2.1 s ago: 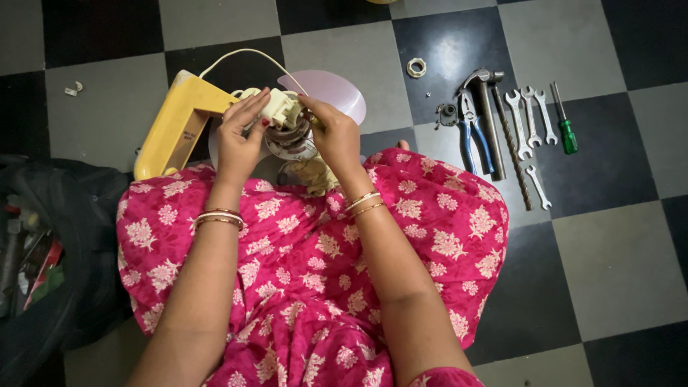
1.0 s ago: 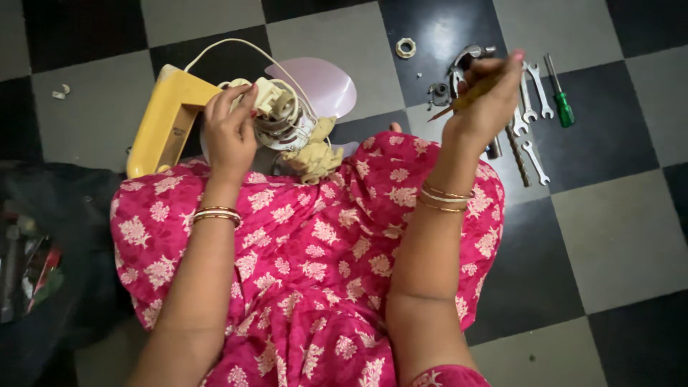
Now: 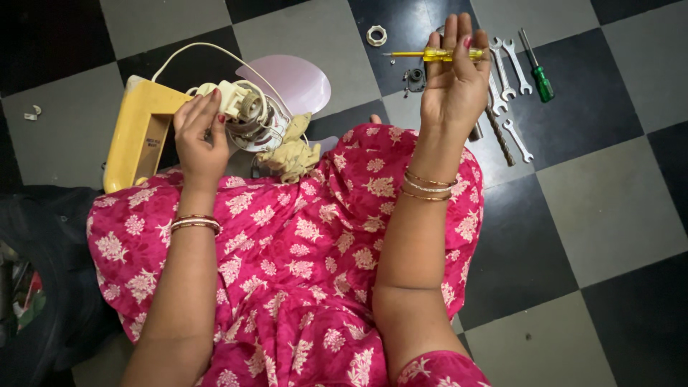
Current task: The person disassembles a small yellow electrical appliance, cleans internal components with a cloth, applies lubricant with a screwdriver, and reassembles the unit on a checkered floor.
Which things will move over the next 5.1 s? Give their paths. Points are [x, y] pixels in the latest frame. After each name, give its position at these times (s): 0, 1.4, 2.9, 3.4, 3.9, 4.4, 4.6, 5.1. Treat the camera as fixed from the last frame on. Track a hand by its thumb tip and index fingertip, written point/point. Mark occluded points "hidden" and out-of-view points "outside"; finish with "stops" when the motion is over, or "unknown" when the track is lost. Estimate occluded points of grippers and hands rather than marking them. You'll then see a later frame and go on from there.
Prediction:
yellow screwdriver: [435, 54] [533, 62] [468, 58] [464, 60] [454, 39] [452, 35] [453, 35] [445, 34]
left hand: [220, 116]/[219, 91] [221, 116]/[220, 91] [145, 119]/[133, 114] [160, 121]/[151, 114] [167, 123]/[160, 113] [184, 125]/[182, 115] [197, 129]/[196, 114] [202, 119]/[203, 107]
right hand: [468, 44]/[479, 31] [575, 68]/[555, 58] [511, 48]/[503, 36] [502, 44]/[502, 34] [480, 43]/[489, 32] [469, 48]/[482, 36] [470, 48]/[483, 35] [467, 44]/[478, 31]

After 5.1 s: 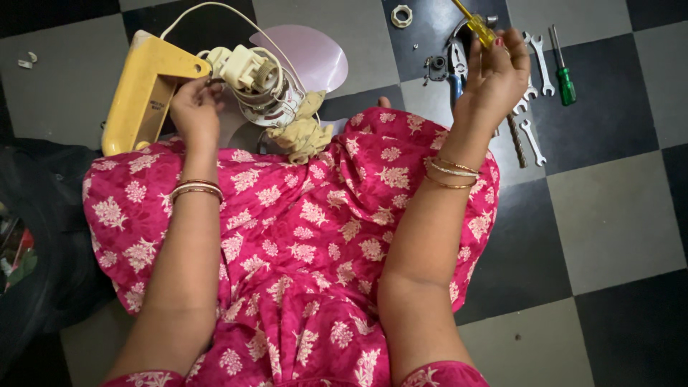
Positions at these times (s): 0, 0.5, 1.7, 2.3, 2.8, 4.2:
yellow table fan with lilac blades: [234, 86] [230, 90] [231, 91] [232, 82] [226, 71] [250, 60]
yellow screwdriver: [478, 27] [287, 87] hidden hidden hidden hidden
left hand: [210, 91]/[211, 78] [210, 82]/[211, 73] [221, 91]/[221, 91] [225, 96]/[218, 88] [234, 96]/[218, 71] [268, 103]/[225, 41]
right hand: [500, 40]/[514, 27] [265, 79]/[283, 59] [254, 104]/[286, 76] [265, 92]/[259, 27] [237, 100]/[280, 62] [310, 47]/[322, 46]

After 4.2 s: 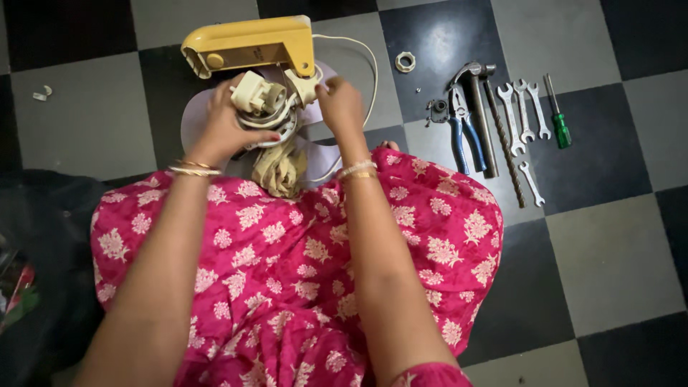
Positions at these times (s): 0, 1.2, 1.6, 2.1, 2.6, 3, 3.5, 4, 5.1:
yellow table fan with lilac blades: [263, 97] [286, 117] [285, 121] [286, 117] [284, 118] [280, 116] [283, 117] [283, 117] [280, 102]
left hand: [279, 135]/[241, 81] [230, 131]/[222, 89] [249, 130]/[239, 92] [257, 125]/[240, 95] [256, 125]/[238, 97] [258, 126]/[235, 95] [258, 128]/[238, 97] [258, 128]/[237, 97] [261, 124]/[238, 104]
right hand: [318, 86]/[329, 84] [294, 158]/[295, 159] [301, 136]/[305, 123] [295, 132]/[297, 126] [293, 132]/[295, 127] [292, 130]/[297, 126] [320, 128]/[317, 126] [317, 129]/[314, 123] [273, 150]/[271, 149]

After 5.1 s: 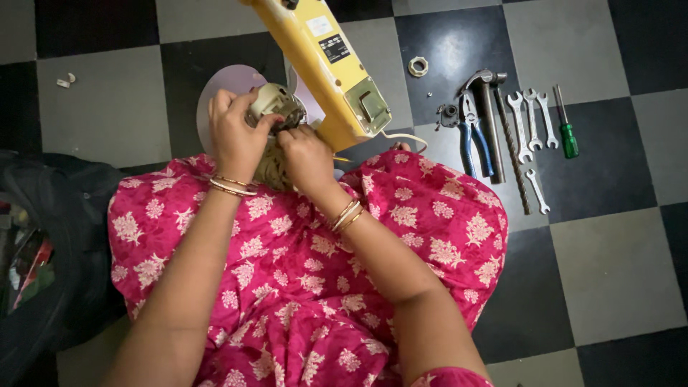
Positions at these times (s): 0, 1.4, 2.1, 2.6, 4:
yellow table fan with lilac blades: [299, 95] [299, 109] [296, 112] [296, 111] [295, 105]
left hand: [278, 116]/[256, 95] [272, 120]/[253, 96] [260, 123]/[254, 86] [264, 110]/[249, 80] [263, 103]/[254, 84]
right hand: [288, 144]/[286, 142] [300, 130]/[303, 122] [302, 128]/[305, 121] [301, 127]/[304, 120] [284, 121]/[290, 101]

